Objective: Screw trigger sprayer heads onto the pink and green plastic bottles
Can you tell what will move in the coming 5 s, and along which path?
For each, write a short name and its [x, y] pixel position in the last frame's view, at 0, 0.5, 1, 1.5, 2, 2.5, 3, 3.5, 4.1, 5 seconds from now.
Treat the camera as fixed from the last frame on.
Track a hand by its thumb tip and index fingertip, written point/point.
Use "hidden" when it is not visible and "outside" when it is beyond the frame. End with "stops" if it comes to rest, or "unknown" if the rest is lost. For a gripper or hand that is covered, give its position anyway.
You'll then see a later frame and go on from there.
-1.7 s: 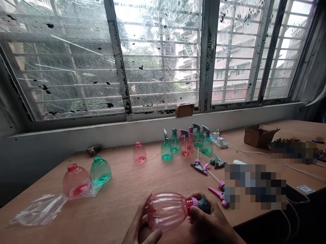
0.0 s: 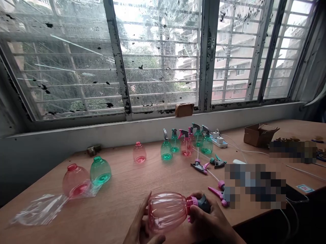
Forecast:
pink translucent plastic bottle: [168, 211] [168, 211] [168, 210] [167, 214] [167, 216] [168, 213] [166, 217] stops
left hand: [159, 232]/[150, 194] [156, 232]/[149, 196] [155, 230]/[150, 195] [158, 239]/[151, 196] [161, 239]/[154, 198] [157, 234]/[150, 197] [158, 240]/[148, 196] outside/[149, 195] [158, 239]/[150, 196] [163, 237]/[150, 197]
right hand: [190, 207]/[189, 202] [191, 206]/[190, 202] [191, 207]/[190, 203] [190, 209]/[189, 204] [190, 209]/[189, 205] [190, 209]/[189, 205] [189, 209]/[188, 206] [189, 210]/[188, 207] [189, 210]/[188, 210] [187, 213]/[187, 213]

